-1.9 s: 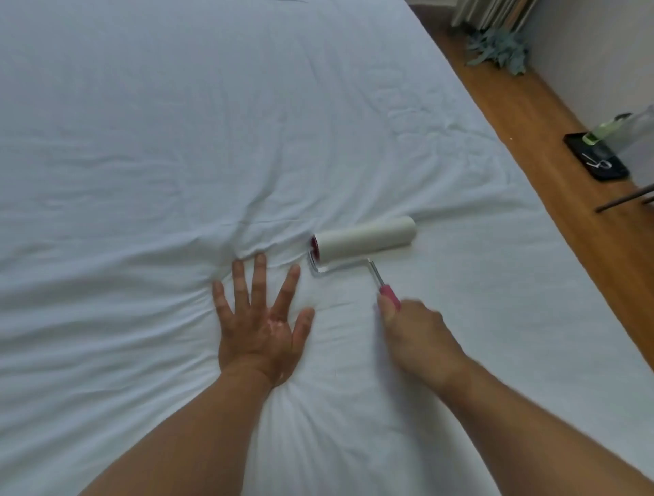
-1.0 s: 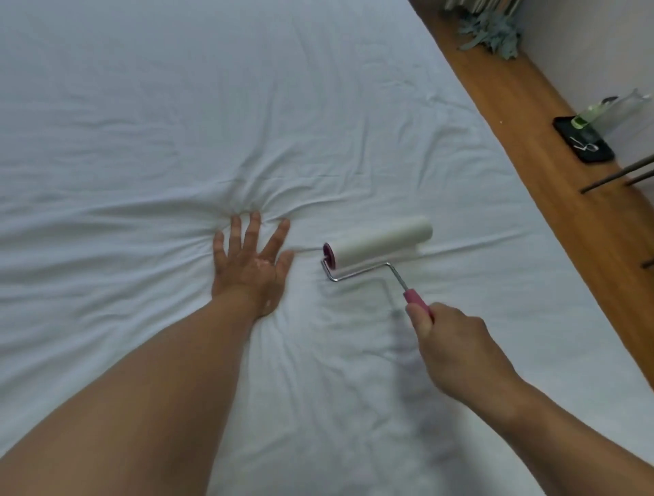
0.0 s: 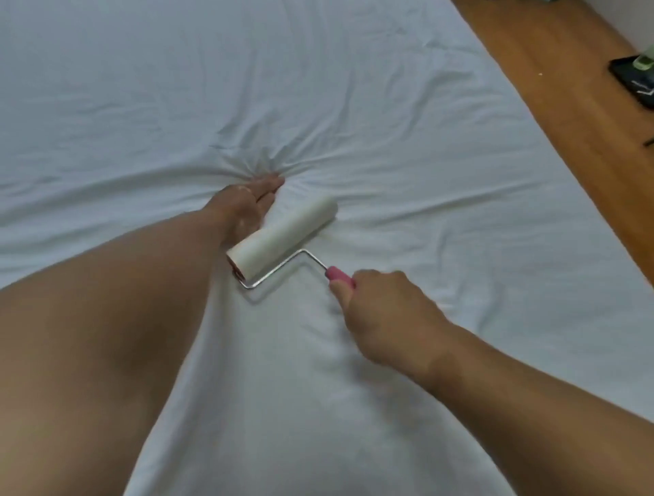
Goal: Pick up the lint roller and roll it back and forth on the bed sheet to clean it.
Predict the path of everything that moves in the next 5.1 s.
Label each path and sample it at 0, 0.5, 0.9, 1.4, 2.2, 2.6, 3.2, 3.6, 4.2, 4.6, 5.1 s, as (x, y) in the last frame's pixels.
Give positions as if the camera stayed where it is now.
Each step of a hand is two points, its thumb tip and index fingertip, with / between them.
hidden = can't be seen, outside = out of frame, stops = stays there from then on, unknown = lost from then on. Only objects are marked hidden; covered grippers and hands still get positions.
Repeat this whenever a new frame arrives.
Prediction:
lint roller with pink handle: (283, 238) (343, 296) (398, 352) (445, 54) (471, 86) (531, 197) (598, 264) (396, 116) (435, 196) (486, 306) (569, 377)
left hand: (268, 194)/(277, 178) (273, 196)/(280, 176) (290, 188)/(282, 181) (375, 172)/(367, 146) (378, 167)/(370, 138) (378, 166)/(369, 138) (378, 178)/(372, 153) (367, 211)/(352, 178) (366, 209)/(352, 177) (386, 282)/(377, 243) (388, 298)/(375, 258)
right hand: (334, 272)/(357, 296) (399, 341)/(434, 364) (488, 442)/(519, 451) (470, 86)/(472, 111) (502, 110)/(495, 128) (586, 234)/(624, 285) outside (436, 148)/(430, 149) (471, 257)/(466, 256) (541, 392)/(540, 387) outside

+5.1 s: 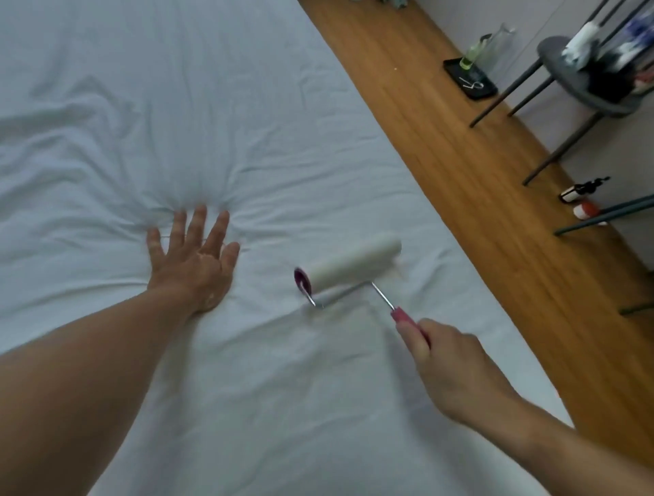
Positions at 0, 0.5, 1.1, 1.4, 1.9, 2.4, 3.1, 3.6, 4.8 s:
lint roller with pink handle: (348, 264) (419, 300) (443, 282) (432, 252) (338, 343) (274, 309) (203, 329) (287, 434) (474, 473)
left hand: (231, 242)/(220, 211) (233, 243)/(220, 211) (235, 244)/(220, 212) (231, 285)/(225, 247) (223, 294)/(221, 258) (202, 313)/(210, 276) (169, 466)/(152, 405) outside/(138, 435) (332, 418)/(288, 379)
right hand: (396, 311)/(415, 357) (465, 355)/(476, 392) (480, 330)/(494, 371) (474, 305)/(498, 355) (387, 408)/(408, 430) (320, 364)/(330, 366) (253, 373)/(273, 390) outside outside

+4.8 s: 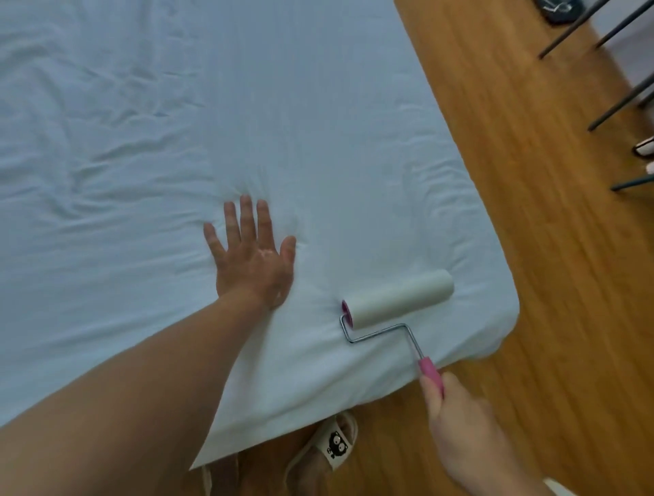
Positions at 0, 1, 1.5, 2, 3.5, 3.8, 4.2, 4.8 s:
lint roller with pink handle: (399, 299) (406, 94) (455, 229) (433, 282) (431, 432) outside outside outside
left hand: (287, 236)/(257, 201) (323, 232)/(307, 200) (324, 232)/(307, 200) (314, 265)/(316, 229) (280, 311)/(287, 272) (296, 344)/(283, 311) outside outside
right hand: (422, 368)/(424, 381) (433, 117)/(443, 153) (485, 276)/(490, 318) (471, 356)/(477, 403) outside outside outside outside

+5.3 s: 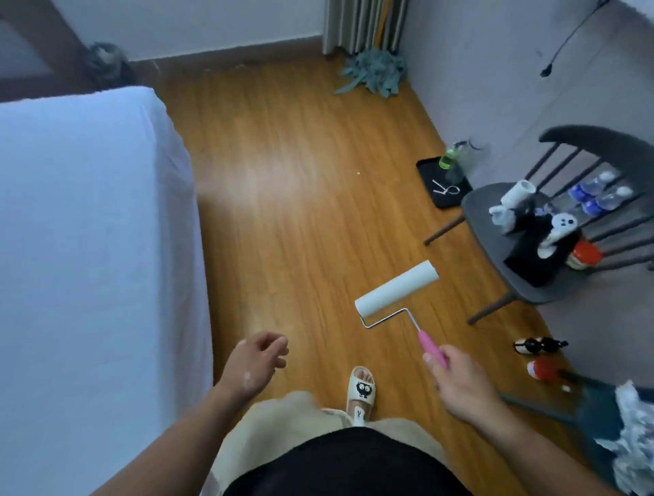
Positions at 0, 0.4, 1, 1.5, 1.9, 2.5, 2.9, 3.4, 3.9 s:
lint roller with pink handle: (396, 289) (280, 105) outside outside outside outside outside outside outside
left hand: (283, 335)/(288, 340) (214, 207)/(221, 214) (145, 14)/(155, 25) outside outside outside outside outside outside
right hand: (425, 355)/(429, 371) (316, 146)/(323, 155) (241, 16)/(246, 21) outside outside outside outside outside outside

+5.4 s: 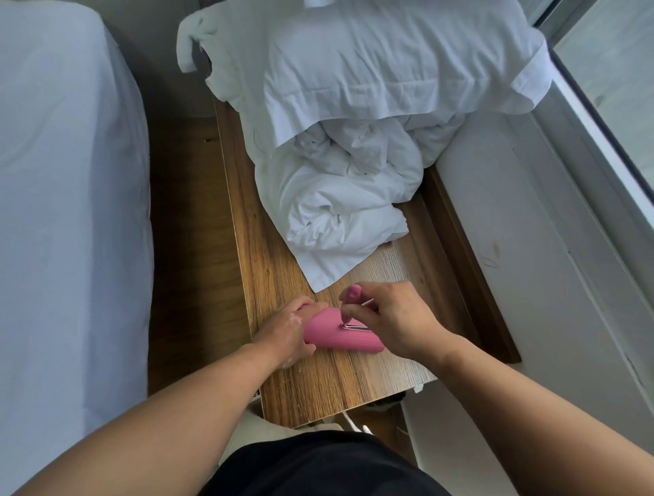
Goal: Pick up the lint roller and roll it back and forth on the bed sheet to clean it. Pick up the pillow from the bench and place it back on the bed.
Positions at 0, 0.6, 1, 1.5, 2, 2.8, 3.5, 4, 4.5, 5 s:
lint roller with pink handle: (355, 315) (383, 318) (353, 308) hidden hidden hidden hidden hidden hidden hidden
pink lint roller cover: (340, 330) (357, 332) (362, 325) (362, 325) hidden hidden hidden hidden hidden hidden
left hand: (316, 346)/(327, 303) (331, 348)/(345, 296) (181, 282)/(192, 266) (156, 87)/(164, 82) outside outside outside outside outside outside
right hand: (344, 306)/(347, 311) (376, 320)/(378, 311) (270, 308)/(275, 307) (244, 76)/(239, 68) outside outside outside outside outside outside

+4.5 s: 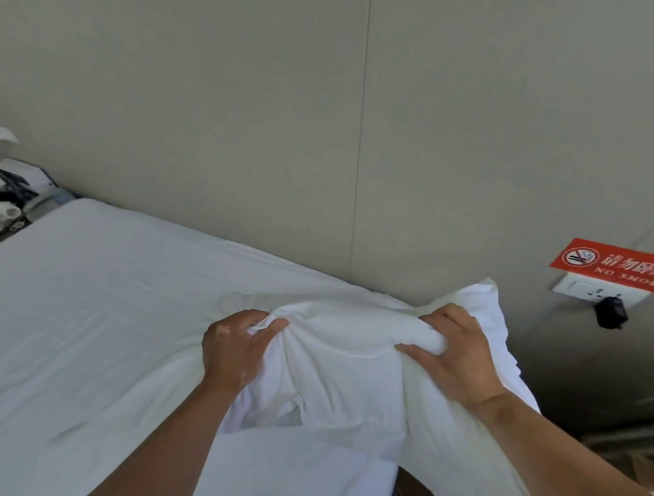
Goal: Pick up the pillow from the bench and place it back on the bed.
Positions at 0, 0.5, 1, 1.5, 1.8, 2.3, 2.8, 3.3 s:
white pillow: (347, 363) (331, 335) (341, 341) (334, 340) (336, 276) (323, 281) (327, 277) (332, 275)
left hand: (282, 320)/(270, 327) (296, 305)/(283, 309) (268, 290)/(236, 285) (261, 281)/(244, 291) (256, 228)/(244, 233) (242, 246)/(234, 251) (251, 239)/(244, 240) (254, 260)/(241, 268)
right hand: (404, 340)/(413, 327) (367, 328)/(378, 316) (388, 331)/(414, 308) (391, 312)/(419, 305) (399, 266)/(430, 255) (378, 283)/(405, 267) (383, 287)/(411, 276) (388, 295)/(415, 282)

